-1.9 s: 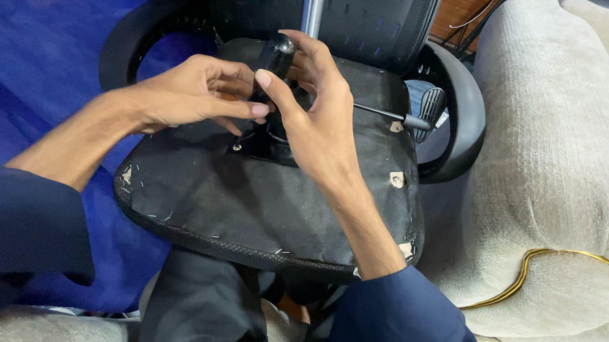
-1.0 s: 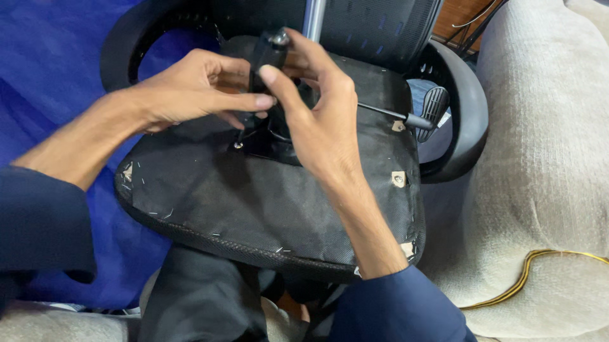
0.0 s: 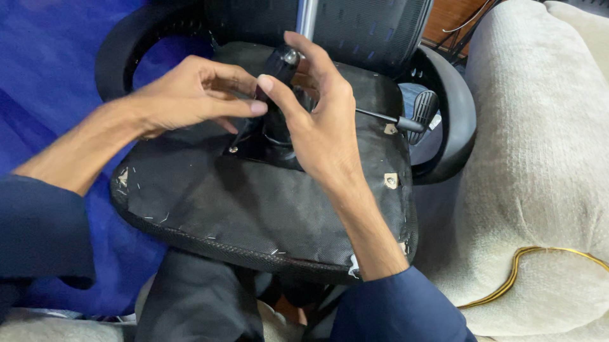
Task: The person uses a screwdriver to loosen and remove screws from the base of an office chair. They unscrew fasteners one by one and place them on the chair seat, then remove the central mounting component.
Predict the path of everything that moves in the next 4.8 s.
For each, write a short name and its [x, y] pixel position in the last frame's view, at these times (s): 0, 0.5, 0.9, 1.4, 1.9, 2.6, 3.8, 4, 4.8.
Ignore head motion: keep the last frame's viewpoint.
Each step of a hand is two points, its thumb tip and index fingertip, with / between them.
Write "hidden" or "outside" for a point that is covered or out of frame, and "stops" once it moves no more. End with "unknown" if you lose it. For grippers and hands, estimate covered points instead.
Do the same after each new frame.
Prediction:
black-handled screwdriver: [270, 84] [263, 83] [262, 85] [264, 81] [260, 78] [254, 73] [251, 75] [248, 81] [251, 74]
left hand: [258, 111]/[266, 96] [261, 119]/[258, 103] [260, 125]/[254, 109] [262, 119]/[249, 107] [257, 118]/[247, 110] [253, 113]/[259, 101] [246, 114]/[247, 111] [248, 124]/[254, 103] [248, 110]/[255, 99]
right hand: [262, 82]/[285, 34] [255, 83]/[274, 34] [253, 91]/[267, 37] [248, 87]/[262, 41] [245, 83]/[260, 28] [247, 70]/[265, 18] [236, 82]/[261, 31] [231, 91]/[250, 43] [233, 83]/[260, 29]

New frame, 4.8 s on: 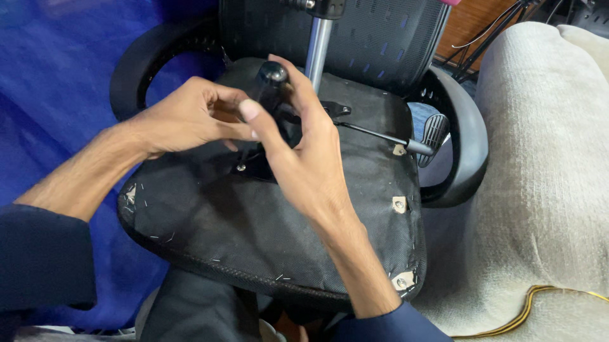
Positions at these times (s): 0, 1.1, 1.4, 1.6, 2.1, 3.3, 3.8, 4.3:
left hand: [259, 134]/[266, 122] [264, 152]/[257, 133] [259, 137]/[259, 132] [260, 144]/[256, 127] [263, 143]/[261, 125] [259, 143]/[268, 135] [261, 140]/[267, 131] [260, 135]/[266, 133]
right hand: [247, 113]/[276, 61] [254, 120]/[270, 70] [258, 105]/[277, 54] [250, 116]/[268, 66] [255, 109]/[278, 63] [266, 108]/[281, 63] [265, 111]/[282, 65] [270, 106]/[284, 64]

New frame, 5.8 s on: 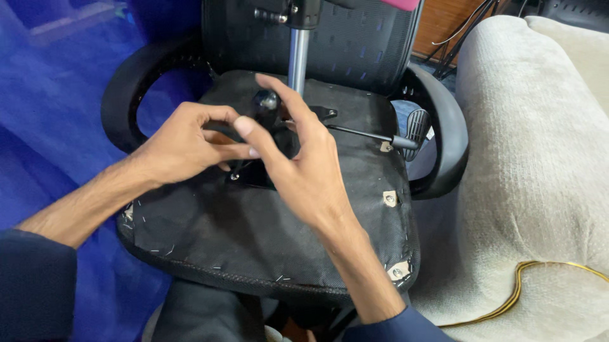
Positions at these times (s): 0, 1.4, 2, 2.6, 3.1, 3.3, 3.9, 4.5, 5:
left hand: [256, 149]/[256, 141] [253, 149]/[248, 148] [248, 153]/[237, 148] [253, 158]/[249, 145] [250, 156]/[253, 143] [252, 149]/[251, 143] [253, 152]/[248, 135] [255, 148]/[251, 149] [252, 143]/[258, 132]
right hand: [245, 129]/[262, 83] [239, 132]/[264, 73] [238, 138]/[258, 84] [244, 129]/[259, 74] [243, 123]/[262, 66] [240, 123]/[255, 71] [248, 129]/[260, 82] [252, 117]/[264, 68] [251, 114]/[269, 65]

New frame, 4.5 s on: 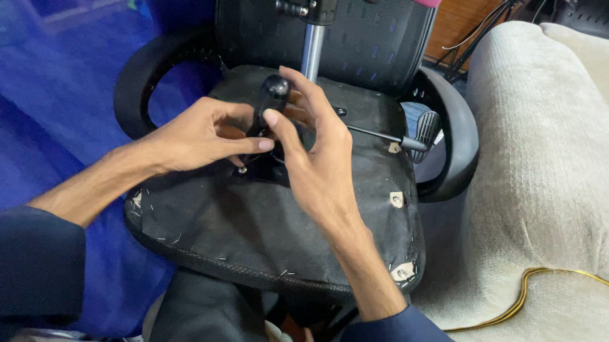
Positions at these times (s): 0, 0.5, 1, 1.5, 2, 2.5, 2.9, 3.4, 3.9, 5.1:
left hand: [267, 145]/[262, 147] [264, 141]/[270, 130] [260, 139]/[269, 125] [262, 144]/[271, 133] [262, 143]/[263, 138] [260, 144]/[261, 137] [261, 146]/[265, 141] [258, 146]/[262, 139] [258, 143]/[261, 136] [264, 141]/[273, 133]
right hand: [267, 115]/[282, 66] [267, 111]/[287, 64] [271, 109]/[288, 61] [264, 114]/[277, 67] [264, 114]/[277, 73] [260, 125]/[274, 79] [266, 114]/[279, 72] [263, 121]/[275, 76] [260, 120]/[275, 73] [266, 116]/[285, 68]

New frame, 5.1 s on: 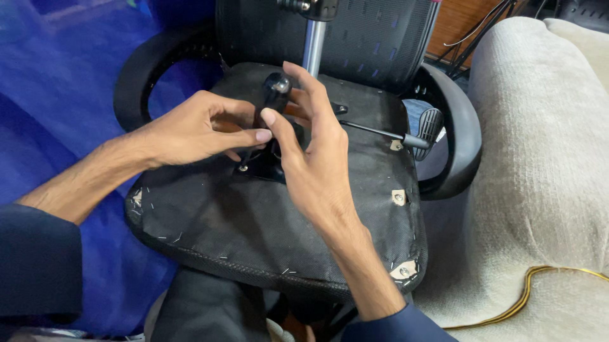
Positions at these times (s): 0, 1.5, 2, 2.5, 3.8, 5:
black-handled screwdriver: [267, 107] [269, 103] [266, 103] [265, 106] [282, 112] [275, 110]
left hand: [265, 137]/[273, 128] [264, 135]/[263, 133] [263, 139]/[261, 133] [266, 143]/[259, 141] [271, 139]/[280, 128] [272, 144]/[260, 134]
right hand: [266, 111]/[286, 62] [267, 109]/[286, 66] [259, 116]/[278, 67] [257, 115]/[271, 68] [273, 110]/[293, 69] [264, 120]/[274, 78]

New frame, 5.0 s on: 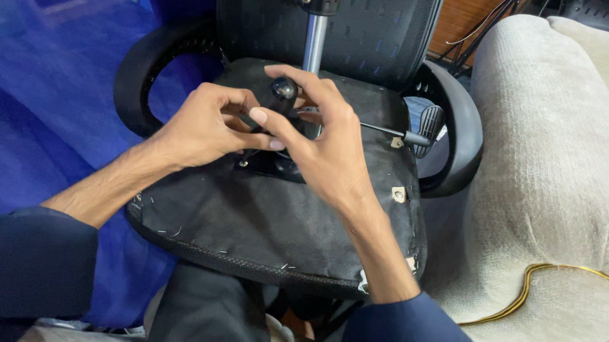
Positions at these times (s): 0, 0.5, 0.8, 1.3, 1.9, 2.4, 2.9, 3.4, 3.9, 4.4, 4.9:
left hand: [271, 143]/[260, 132] [271, 145]/[260, 130] [271, 134]/[275, 123] [268, 140]/[267, 133] [266, 139]/[264, 126] [270, 141]/[260, 129] [271, 143]/[261, 126] [266, 146]/[245, 130] [270, 148]/[258, 132] [267, 145]/[259, 125] [271, 145]/[257, 130]
right hand: [264, 118]/[274, 76] [267, 122]/[278, 70] [277, 105]/[286, 46] [269, 109]/[284, 51] [264, 117]/[280, 58] [255, 120]/[270, 65] [259, 122]/[272, 70] [259, 121]/[270, 69] [263, 123]/[278, 71] [270, 123]/[286, 69] [265, 121]/[282, 64]

